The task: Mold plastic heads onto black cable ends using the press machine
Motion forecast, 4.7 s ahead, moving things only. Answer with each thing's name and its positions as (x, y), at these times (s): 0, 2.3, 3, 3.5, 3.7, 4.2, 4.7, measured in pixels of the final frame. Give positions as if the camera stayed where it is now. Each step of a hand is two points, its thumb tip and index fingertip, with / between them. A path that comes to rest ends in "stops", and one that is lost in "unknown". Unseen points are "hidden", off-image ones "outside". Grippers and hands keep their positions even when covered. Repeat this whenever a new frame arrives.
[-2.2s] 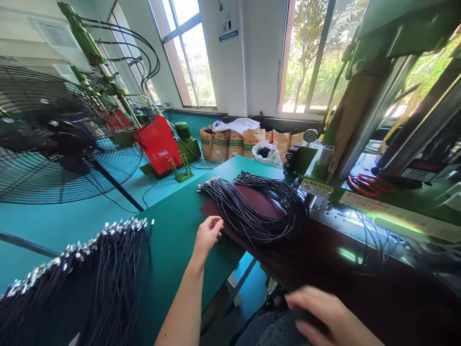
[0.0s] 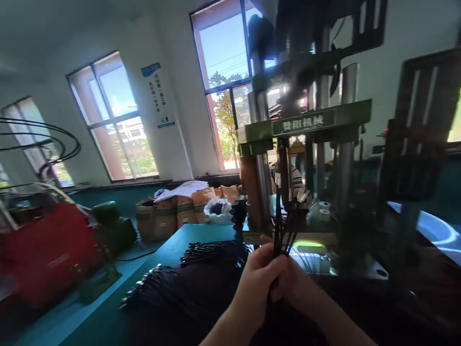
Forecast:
bunch of black cables with metal plugs: (279, 245) (387, 325) outside (352, 325) (362, 341) outside hidden
long metal plug holder bar: hidden (397, 295) (397, 295) (377, 308) (385, 326) (382, 333) (387, 335)
right hand: (270, 294)/(259, 251) (368, 321)/(364, 328) (378, 310)/(351, 308) outside/(415, 345) outside (396, 345)/(377, 325) outside/(380, 326)

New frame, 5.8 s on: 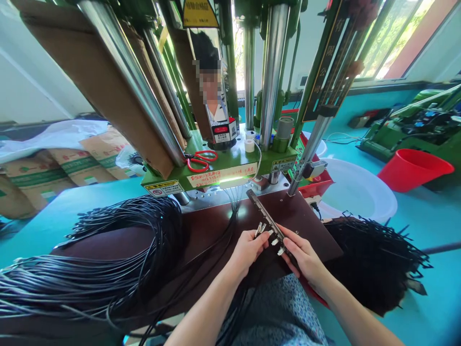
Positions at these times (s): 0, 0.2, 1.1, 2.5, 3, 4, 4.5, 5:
bunch of black cables with metal plugs: (259, 238) (258, 238) (254, 239) (255, 250) (258, 250) (257, 250) (252, 252) (260, 239)
long metal plug holder bar: (272, 226) (267, 224) (268, 228) (264, 234) (266, 224) (266, 232) (262, 236) (274, 223)
left hand: (272, 230)/(266, 246) (268, 230)/(265, 246) (264, 227)/(259, 236) (254, 224)/(245, 242) (234, 216)/(241, 226) (248, 218)/(244, 228) (248, 219)/(241, 227) (253, 221)/(253, 213)
right hand: (283, 238)/(274, 224) (279, 240)/(272, 225) (281, 238)/(272, 226) (279, 244)/(269, 230) (283, 239)/(274, 227) (283, 244)/(272, 231) (278, 249)/(268, 233) (285, 239)/(282, 227)

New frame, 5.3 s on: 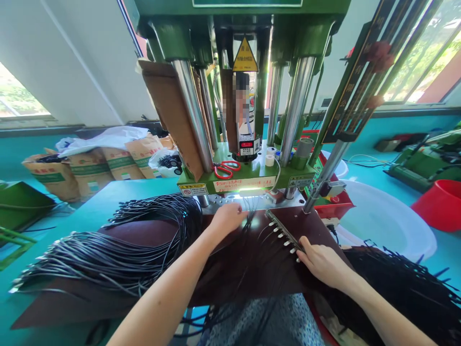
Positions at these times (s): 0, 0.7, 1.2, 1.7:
bunch of black cables with metal plugs: (269, 251) (268, 240) stops
bunch of black cables: (250, 216) (251, 209) (250, 205) (248, 204)
long metal plug holder bar: (286, 233) (284, 234) (272, 223) (272, 223)
left hand: (250, 215)/(245, 215) (257, 198)/(257, 200) stops
right hand: (300, 251)/(301, 250) (295, 235)/(297, 244) (249, 172)/(249, 169) unknown

